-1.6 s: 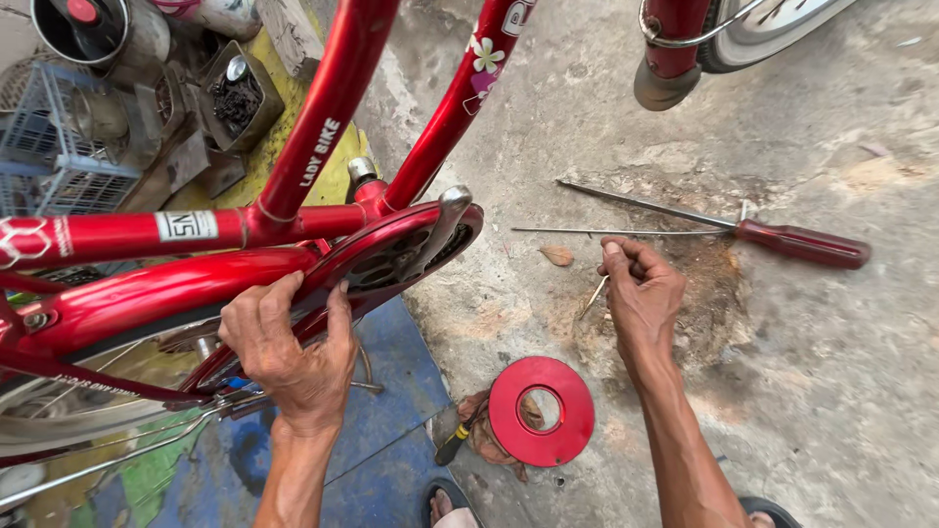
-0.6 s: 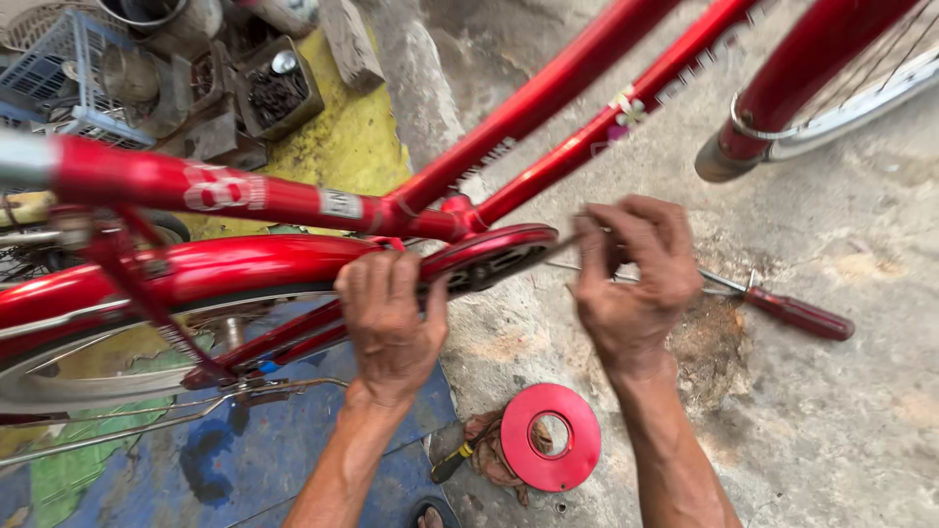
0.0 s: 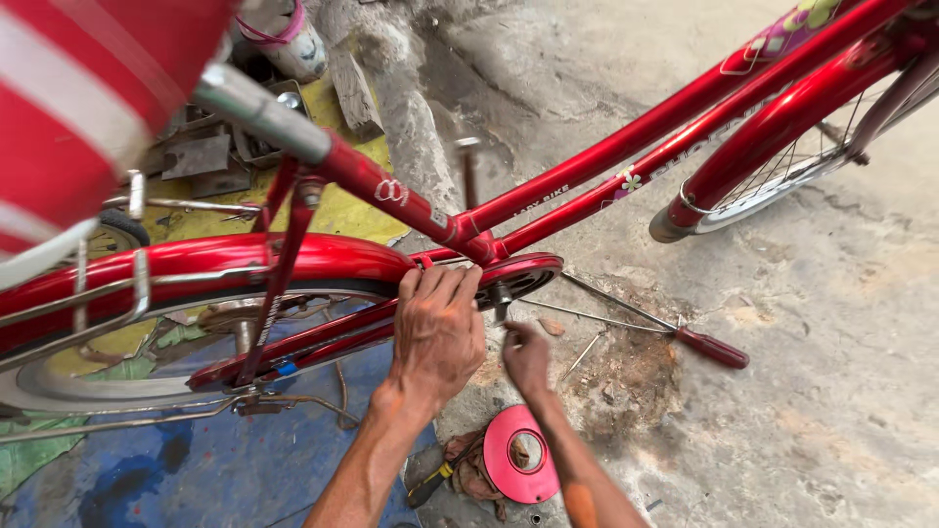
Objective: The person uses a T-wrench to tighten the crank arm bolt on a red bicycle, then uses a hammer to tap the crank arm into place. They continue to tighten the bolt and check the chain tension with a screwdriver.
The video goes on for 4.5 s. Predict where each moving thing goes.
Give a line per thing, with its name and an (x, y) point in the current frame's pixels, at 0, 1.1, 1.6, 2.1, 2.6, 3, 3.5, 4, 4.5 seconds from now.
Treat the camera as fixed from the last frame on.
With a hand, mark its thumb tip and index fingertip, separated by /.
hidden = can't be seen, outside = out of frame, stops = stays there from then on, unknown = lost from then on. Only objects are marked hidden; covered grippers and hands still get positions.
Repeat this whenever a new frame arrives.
silver bicycle crank arm: (502, 312) (475, 314) (501, 279) (548, 286) (489, 307) (461, 302) (568, 270) (562, 276) (532, 302)
left hand: (475, 306)/(475, 270) (467, 282)/(495, 244) (417, 284)/(417, 273) (430, 298)/(423, 289) (422, 290)/(422, 290) (404, 285)/(393, 290) (435, 303)/(404, 251) (430, 305)/(372, 261) (440, 290)/(379, 256)
right hand: (507, 327)/(501, 315) (435, 326)/(437, 329) (518, 268)/(495, 283) (591, 263)/(594, 259) (470, 340)/(464, 320) (436, 327)/(417, 313) (621, 266)/(627, 239) (606, 281)/(615, 244) (544, 331)/(551, 288)

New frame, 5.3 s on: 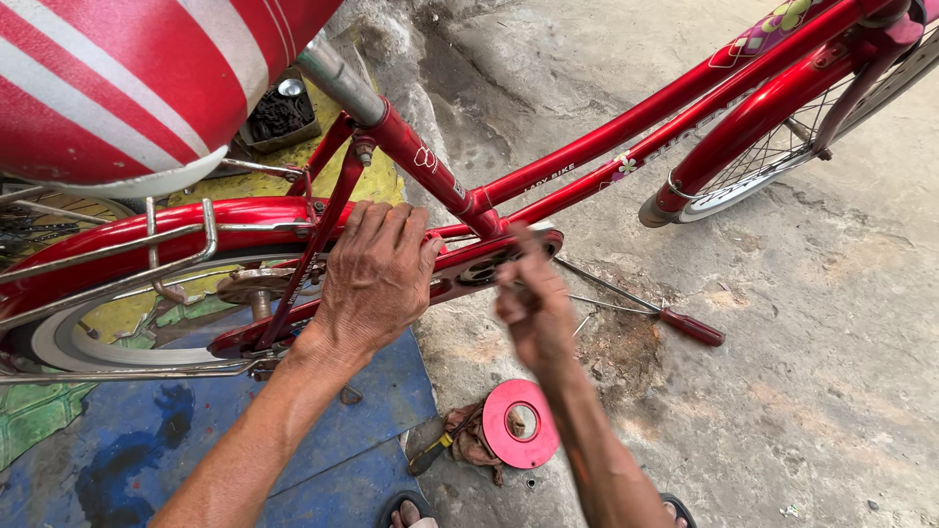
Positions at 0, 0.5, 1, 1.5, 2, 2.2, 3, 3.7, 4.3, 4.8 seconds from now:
silver bicycle crank arm: (521, 260) (554, 266) (548, 271) (472, 294) (548, 249) (564, 260) (464, 288) (546, 273) (464, 292) (563, 251)
left hand: (436, 244)/(420, 217) (419, 261)/(409, 225) (373, 300)/(361, 294) (375, 296)/(364, 297) (375, 296)/(364, 297) (375, 296)/(364, 299) (379, 304)/(363, 292) (364, 301)/(354, 292) stops
right hand: (529, 264)/(517, 233) (560, 290)/(574, 262) (569, 286)/(592, 248) (436, 331)/(435, 309) (561, 257)/(565, 223) (589, 261)/(597, 229) (426, 323)/(414, 299) (567, 280)/(580, 252) (427, 335)/(419, 308) (578, 249)/(590, 209)

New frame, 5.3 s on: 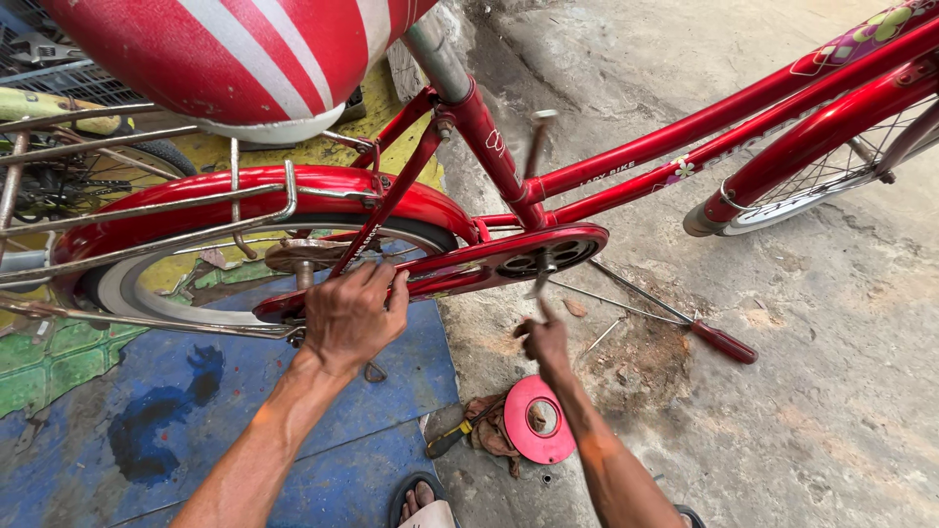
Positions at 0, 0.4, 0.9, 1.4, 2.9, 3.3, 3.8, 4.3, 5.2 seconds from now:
silver bicycle crank arm: (541, 280) (502, 274) (607, 254) (550, 281) (609, 252) (554, 280) (511, 270) (596, 266) (502, 287)
left hand: (404, 277)/(389, 280) (377, 279)/(357, 275) (405, 294)/(362, 260) (396, 285)/(346, 254) (397, 281)/(353, 266) (398, 281)/(352, 266) (395, 281)/(350, 261) (397, 281)/(351, 265) (398, 284)/(346, 252)
right hand: (526, 321)/(541, 291) (466, 313)/(460, 278) (637, 260)/(651, 226) (542, 316)/(547, 294) (622, 259)/(645, 220) (545, 309)/(559, 277) (477, 300)/(468, 264) (621, 268)/(638, 237) (531, 283)/(530, 269)

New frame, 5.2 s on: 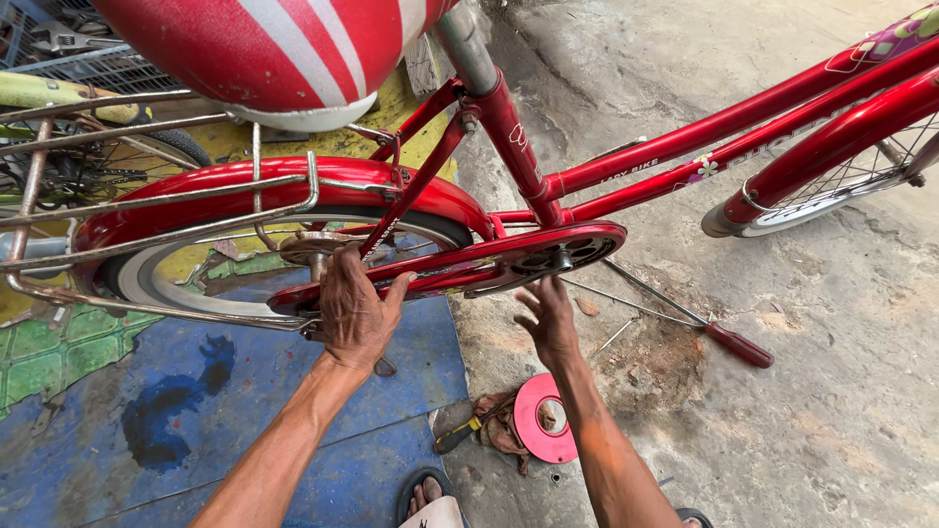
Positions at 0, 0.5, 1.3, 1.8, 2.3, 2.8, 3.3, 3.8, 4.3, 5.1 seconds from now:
silver bicycle crank arm: (515, 283) (532, 276) (529, 278) (525, 281) (524, 282) (539, 276) (515, 282) (531, 264) (616, 251) (613, 264)
left hand: (413, 277)/(362, 244) (540, 279)/(530, 225) (563, 250)/(564, 168) (547, 236)/(542, 171) (546, 235)/(541, 172) (566, 248)/(573, 169) (404, 350)/(413, 342) (344, 307)/(318, 286) (350, 302)/(326, 293) (347, 302)/(327, 289)
right hand: (545, 280)/(544, 266) (591, 260)/(572, 240) (564, 259)/(562, 242) (564, 258)/(559, 247) (564, 256)/(558, 248) (571, 263)/(554, 249) (477, 306)/(474, 293) (481, 281)/(474, 258) (640, 240)/(637, 218) (672, 244)/(672, 242)

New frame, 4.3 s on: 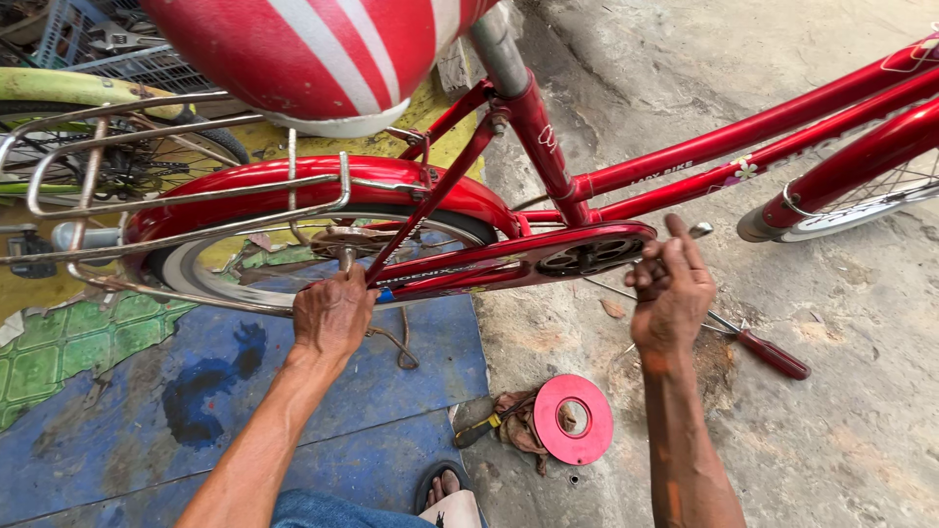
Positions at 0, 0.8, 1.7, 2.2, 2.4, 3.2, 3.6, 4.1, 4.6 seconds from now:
silver bicycle crank arm: (646, 252) (642, 265) (566, 283) (538, 275) (559, 262) (610, 275) (557, 284) stops
left hand: (377, 295)/(355, 286) (374, 295)/(356, 282) (414, 301)/(392, 281) (413, 285)/(418, 262) (412, 284)/(418, 263) (424, 283)/(419, 260) (436, 288)/(422, 258) (434, 284)/(423, 257) (420, 279)/(423, 263)
right hand: (671, 242)/(669, 219) (705, 247)/(706, 244) (553, 305)/(543, 289) (495, 296)/(483, 287) (529, 279)/(514, 259) (638, 273)/(629, 275) (512, 309)/(508, 290) (533, 284)/(541, 282) (520, 291)/(532, 288)

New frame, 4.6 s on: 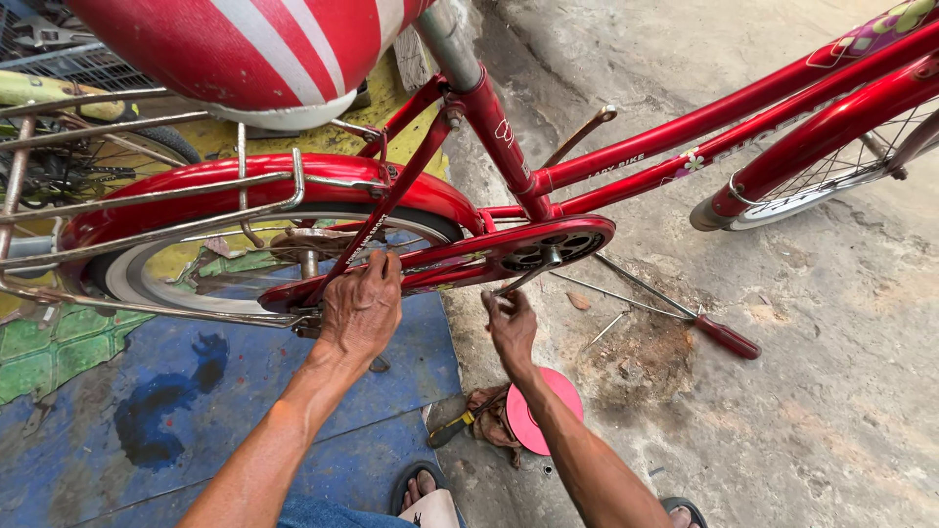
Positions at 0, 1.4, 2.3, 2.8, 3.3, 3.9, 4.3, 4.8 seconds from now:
silver bicycle crank arm: (527, 277) (619, 243) stops
black and yellow screwdriver: (462, 419) (462, 419) (429, 410) (371, 357) (362, 352) (355, 357) stops
left hand: (385, 279)/(387, 262) (439, 337)/(431, 324) (449, 422)/(437, 408) (333, 381)/(323, 364) (330, 315)/(318, 278) (327, 305)/(324, 287) (333, 300)/(326, 287) (334, 298)/(326, 287)
right hand: (487, 287)/(499, 284) (515, 385)/(499, 377) (457, 388)/(469, 367) (378, 367)/(382, 346) (368, 360)/(376, 342) (360, 363)/(371, 346) stops

